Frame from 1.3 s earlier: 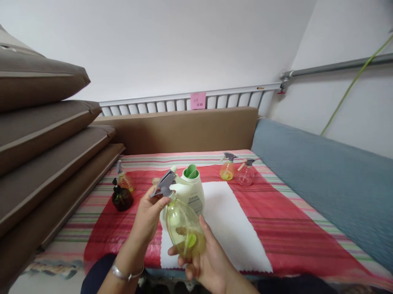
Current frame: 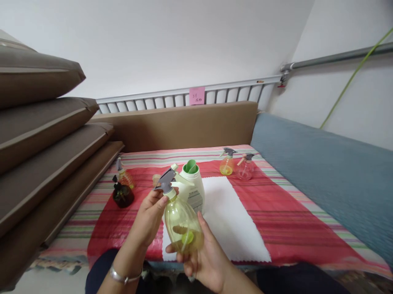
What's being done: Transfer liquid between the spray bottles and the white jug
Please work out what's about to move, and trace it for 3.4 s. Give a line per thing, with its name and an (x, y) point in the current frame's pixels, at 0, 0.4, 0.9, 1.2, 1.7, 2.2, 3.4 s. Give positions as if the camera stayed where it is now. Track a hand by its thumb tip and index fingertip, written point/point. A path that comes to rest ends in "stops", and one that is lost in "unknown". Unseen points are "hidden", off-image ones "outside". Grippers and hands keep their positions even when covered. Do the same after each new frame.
yellow spray bottle: (181, 220) (181, 220) (184, 218) (181, 223) (179, 223) (179, 220) (172, 235)
left hand: (168, 196)/(170, 186) (172, 194)/(171, 185) (169, 193)/(173, 186) (168, 197)/(170, 189) (165, 195)/(168, 185) (165, 201)/(165, 193) (155, 210)/(157, 200)
right hand: (197, 212)/(173, 228) (198, 213)/(173, 227) (200, 212)/(177, 223) (198, 214)/(173, 230) (195, 214)/(172, 227) (195, 222)/(183, 217) (191, 222)/(164, 252)

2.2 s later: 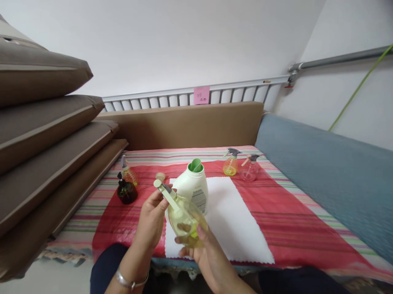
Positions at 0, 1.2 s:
yellow spray bottle: (184, 217) (177, 231)
left hand: (171, 197)/(171, 190) (161, 206)/(162, 196)
right hand: (199, 220)/(187, 214) (195, 220)/(168, 247)

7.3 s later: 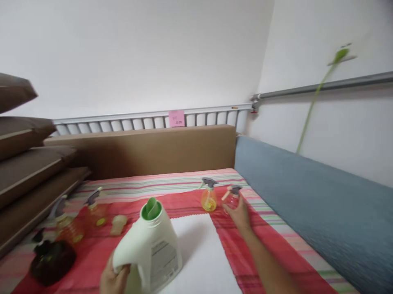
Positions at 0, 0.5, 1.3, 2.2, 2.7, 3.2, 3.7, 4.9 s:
pink spray bottle body: (232, 203) (245, 250) outside outside outside outside outside outside
grey and pink spray head with tube: (234, 190) (271, 231) (245, 282) outside outside outside outside outside
white jug with green spout: (150, 249) (151, 249) (144, 272) outside stops
left hand: (128, 260)/(126, 260) (133, 251)/(134, 244) (125, 268)/(126, 256) outside unknown
right hand: (224, 203)/(236, 193) (241, 247)/(256, 227) outside/(242, 280) unknown

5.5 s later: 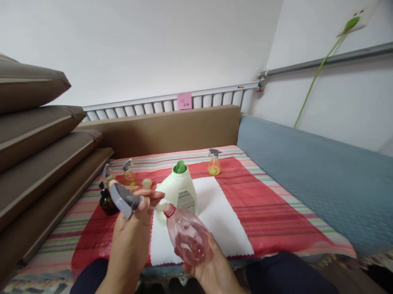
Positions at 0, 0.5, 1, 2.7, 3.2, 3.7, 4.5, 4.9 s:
pink spray bottle body: (188, 235) (188, 239) (193, 235) (244, 164) (241, 162) (239, 161) (238, 157) (238, 156)
grey and pink spray head with tube: (125, 199) (74, 216) (27, 226) (163, 186) stops
white jug with green spout: (179, 191) (179, 191) (179, 191) (190, 197) stops
left hand: (148, 198)/(148, 194) (99, 208)/(101, 199) (77, 206)/(74, 203) (175, 190)/(175, 187) (176, 189)/(176, 187) unknown
right hand: (206, 232)/(191, 225) (207, 232)/(189, 226) (211, 230)/(193, 228) (262, 155)/(251, 154) (257, 152)/(248, 150) (253, 150)/(244, 149) (250, 146)/(243, 142) (250, 144)/(244, 140)

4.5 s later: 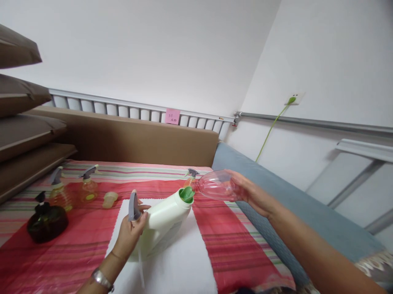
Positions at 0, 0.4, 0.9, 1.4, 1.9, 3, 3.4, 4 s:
pink spray bottle body: (217, 185) (218, 184) (218, 184) (218, 183) (217, 181) (187, 171) (183, 169) (188, 169)
grey and pink spray head with tube: (134, 207) (134, 207) (134, 206) (134, 207) (134, 206) (119, 212) (117, 209) (122, 201)
white jug with green spout: (164, 222) (164, 222) (164, 222) (164, 222) (164, 222) (151, 225) (147, 226) (148, 222)
left hand: (147, 213)/(148, 208) (147, 212)/(148, 208) (147, 212)/(148, 208) (147, 213)/(148, 208) (147, 212)/(148, 208) (132, 214)/(136, 209) (130, 215)/(135, 212) (134, 205)/(138, 207)
right hand: (230, 177)/(223, 171) (230, 175)/(224, 169) (230, 175)/(224, 168) (229, 172)/(222, 166) (226, 170)/(221, 162) (186, 175)/(189, 153) (182, 168)/(188, 149) (188, 167)/(193, 149)

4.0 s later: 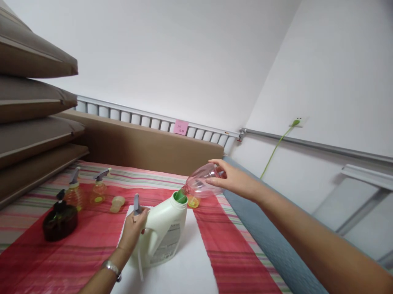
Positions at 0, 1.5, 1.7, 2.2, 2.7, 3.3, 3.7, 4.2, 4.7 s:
pink spray bottle body: (204, 180) (212, 220) (184, 267) (180, 282) (183, 290) outside outside outside outside
grey and pink spray head with tube: (136, 206) (96, 201) (60, 211) (62, 219) (126, 244) (126, 241) (126, 239) (126, 241) (134, 239)
left hand: (148, 210)/(149, 213) (109, 202)/(115, 199) (79, 203)/(91, 199) (82, 215)/(95, 205) (142, 246)/(156, 234) unknown
right hand: (206, 179)/(209, 162) (226, 209)/(213, 202) (204, 253)/(195, 241) (204, 269)/(194, 251) outside/(200, 259) (197, 276)/(168, 274) (192, 285)/outside outside/(166, 270) (190, 290)/(160, 276)

